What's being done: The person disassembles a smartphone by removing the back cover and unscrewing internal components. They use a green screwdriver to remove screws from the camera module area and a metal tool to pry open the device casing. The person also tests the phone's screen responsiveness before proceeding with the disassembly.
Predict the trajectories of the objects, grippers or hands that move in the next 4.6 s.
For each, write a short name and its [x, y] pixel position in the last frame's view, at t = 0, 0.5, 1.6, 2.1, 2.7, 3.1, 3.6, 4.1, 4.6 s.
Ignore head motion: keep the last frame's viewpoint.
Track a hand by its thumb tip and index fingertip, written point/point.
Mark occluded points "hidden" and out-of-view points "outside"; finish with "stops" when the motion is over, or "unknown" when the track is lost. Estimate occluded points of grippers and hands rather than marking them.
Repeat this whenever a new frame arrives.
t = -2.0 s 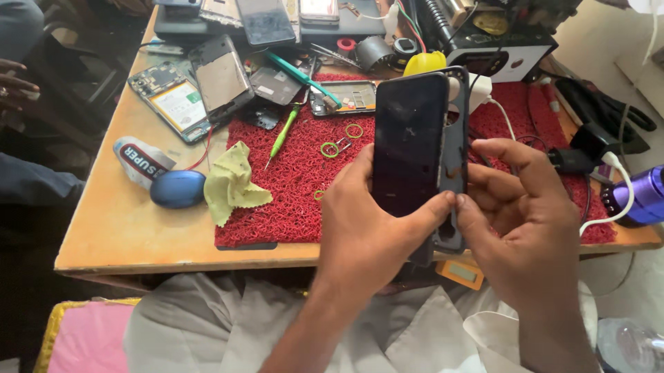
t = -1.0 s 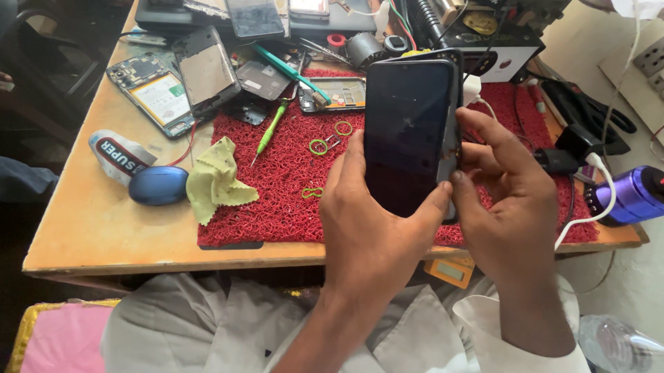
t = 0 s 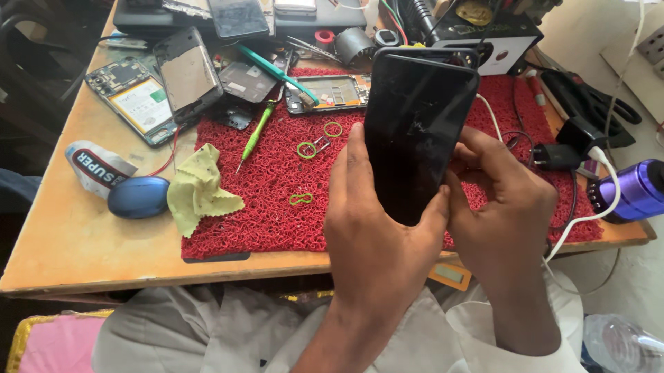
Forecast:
black smartphone: [415, 139] [414, 140] [399, 161] [426, 158] [444, 161] [444, 165] [430, 172] [418, 201] [385, 254]
dark blue phone back cover: [436, 56] [439, 59] [440, 141] [477, 128] [500, 124] [499, 127] [476, 135] [474, 139] [414, 153]
left hand: [442, 189]/[354, 119] [440, 187]/[361, 119] [443, 197]/[386, 129] [485, 205]/[418, 121] [507, 215]/[441, 125] [506, 220]/[428, 125] [486, 217]/[426, 134] [453, 258]/[439, 166] [384, 312]/[404, 186]
right hand: [444, 167]/[454, 125] [445, 165]/[451, 141] [445, 167]/[481, 140] [459, 180]/[481, 150] [472, 182]/[492, 149] [480, 184]/[493, 156] [465, 194]/[484, 146] [489, 178]/[505, 147] [490, 201]/[465, 186]

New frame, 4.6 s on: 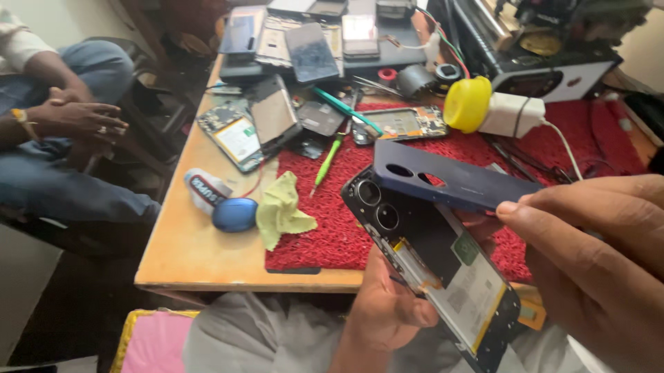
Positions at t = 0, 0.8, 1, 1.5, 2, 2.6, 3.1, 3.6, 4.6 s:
black smartphone: [436, 267] [325, 310] [334, 311] [319, 301] [314, 315] [317, 286] [366, 272] [472, 218] [474, 197]
dark blue phone back cover: [456, 180] [415, 194] [399, 193] [386, 192] [425, 186] [399, 203] [405, 200] [405, 200] [372, 199]
left hand: [435, 315]/[453, 209] [422, 349]/[444, 217] [428, 352]/[443, 221] [437, 342]/[426, 218] [392, 361]/[426, 244] [367, 328]/[383, 236] [388, 321]/[371, 221] [392, 274]/[376, 231] [392, 257]/[383, 232]
right hand: [537, 223]/[508, 208] [510, 231]/[484, 214] [493, 226]/[471, 214] [477, 221]/[454, 205] [492, 185]/[493, 155] [444, 231]/[446, 204] [422, 345]/[413, 255] [494, 274]/[497, 203] [472, 247]/[485, 198]

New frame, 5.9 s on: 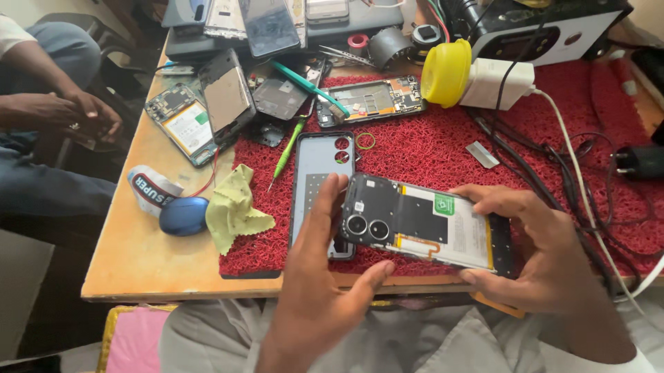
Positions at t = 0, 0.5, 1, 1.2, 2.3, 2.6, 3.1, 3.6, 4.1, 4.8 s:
black smartphone: [425, 224] [441, 228] [433, 237] [447, 234] [429, 220] stops
dark blue phone back cover: [320, 193] [331, 187] [311, 202] [309, 210] [396, 142] stops
green screwdriver: [286, 153] [286, 153] [286, 153] [286, 153] [286, 153] [316, 132] [296, 146] [288, 135] [445, 203] [582, 174]
left hand: [389, 266]/[330, 174] [363, 255]/[351, 207] [322, 257]/[318, 226] [285, 288]/[291, 260] [305, 161]/[304, 144] [307, 163]/[296, 154] [290, 161]/[278, 164] [273, 145]/[280, 158] [418, 209]/[422, 196] [397, 261]/[386, 162]
right hand: [465, 276]/[479, 207] [478, 274]/[479, 201] [471, 280]/[469, 204] [479, 273]/[476, 197] [548, 160]/[541, 150] [566, 186]/[577, 180] [479, 265]/[496, 176] [476, 242]/[501, 164] [487, 196]/[464, 173] [638, 139]/[604, 135]

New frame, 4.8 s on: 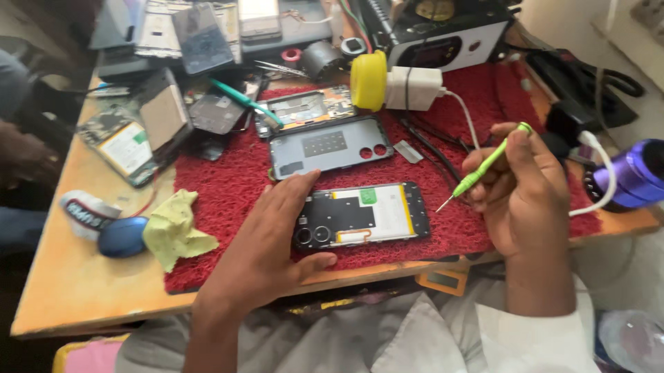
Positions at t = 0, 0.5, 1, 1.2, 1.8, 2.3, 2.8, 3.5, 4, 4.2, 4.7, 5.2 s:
green screwdriver: [483, 167] [417, 190] [341, 187] [344, 196] [356, 181] [408, 205] [415, 215] [395, 204] [393, 198] [394, 194] [391, 186] [384, 174]
left hand: [334, 261]/[315, 168] [312, 264]/[289, 168] [304, 268]/[277, 169] [299, 268]/[272, 170] [287, 253]/[284, 224] [290, 249]/[280, 237] [293, 251]/[283, 233] [300, 246]/[292, 235] [303, 264]/[294, 252] [311, 264]/[302, 254] [320, 237]/[310, 226] [304, 189]/[298, 189]
right hand: [523, 134]/[500, 132] [408, 208]/[437, 139] [336, 209]/[346, 157] [338, 212]/[356, 160] [353, 194]/[377, 154] [406, 201]/[415, 207] [412, 209]/[419, 209] [390, 199]/[399, 203] [385, 199]/[394, 197] [382, 197]/[388, 198] [373, 195]/[381, 196] [372, 178]/[406, 145]

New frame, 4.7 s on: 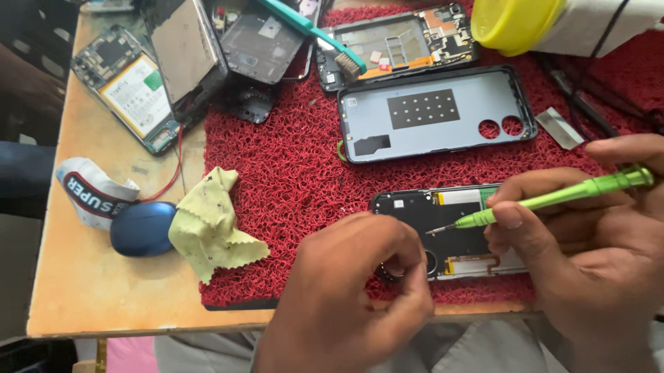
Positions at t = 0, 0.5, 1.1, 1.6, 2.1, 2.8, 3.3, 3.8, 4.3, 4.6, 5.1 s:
green screwdriver: [545, 200] [548, 187] [537, 187] [470, 223] [434, 222] [421, 220] [431, 216] outside outside outside outside
left hand: [417, 282]/[405, 267] [402, 208]/[388, 205] [301, 199]/[254, 127] [385, 310]/[336, 164] [381, 307]/[329, 162] [388, 300]/[336, 160] [390, 296]/[338, 156] [387, 277]/[352, 152] [390, 274]/[361, 145] [389, 275]/[356, 145] [390, 275]/[364, 157]
right hand: [499, 203]/[510, 205] [517, 188]/[606, 134] [507, 190]/[597, 143] [448, 248]/[507, 164] [415, 244]/[449, 166] [388, 242]/[426, 168] [396, 235]/[438, 162] outside outside [653, 247]/outside outside

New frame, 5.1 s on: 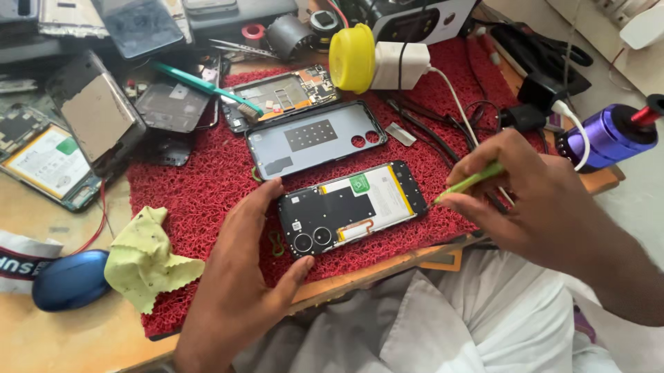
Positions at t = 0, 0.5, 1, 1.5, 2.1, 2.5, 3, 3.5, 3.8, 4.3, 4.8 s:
left hand: [312, 262]/[273, 178] [422, 231]/[417, 187] [411, 229]/[415, 193] [422, 235]/[418, 214] [398, 241]/[400, 219] [404, 225]/[379, 183] [401, 225]/[377, 184] [403, 231]/[385, 192] [330, 255]/[298, 190] [318, 261]/[283, 183] [321, 262]/[284, 182]
right hand: [451, 203]/[475, 167] [442, 188]/[467, 165] [441, 186]/[467, 162] [445, 187]/[466, 161] [440, 188]/[469, 162] [437, 193]/[461, 172] [445, 212]/[449, 186] [456, 201]/[464, 175] [446, 201]/[468, 177] [451, 198]/[472, 160] [451, 195]/[482, 162]

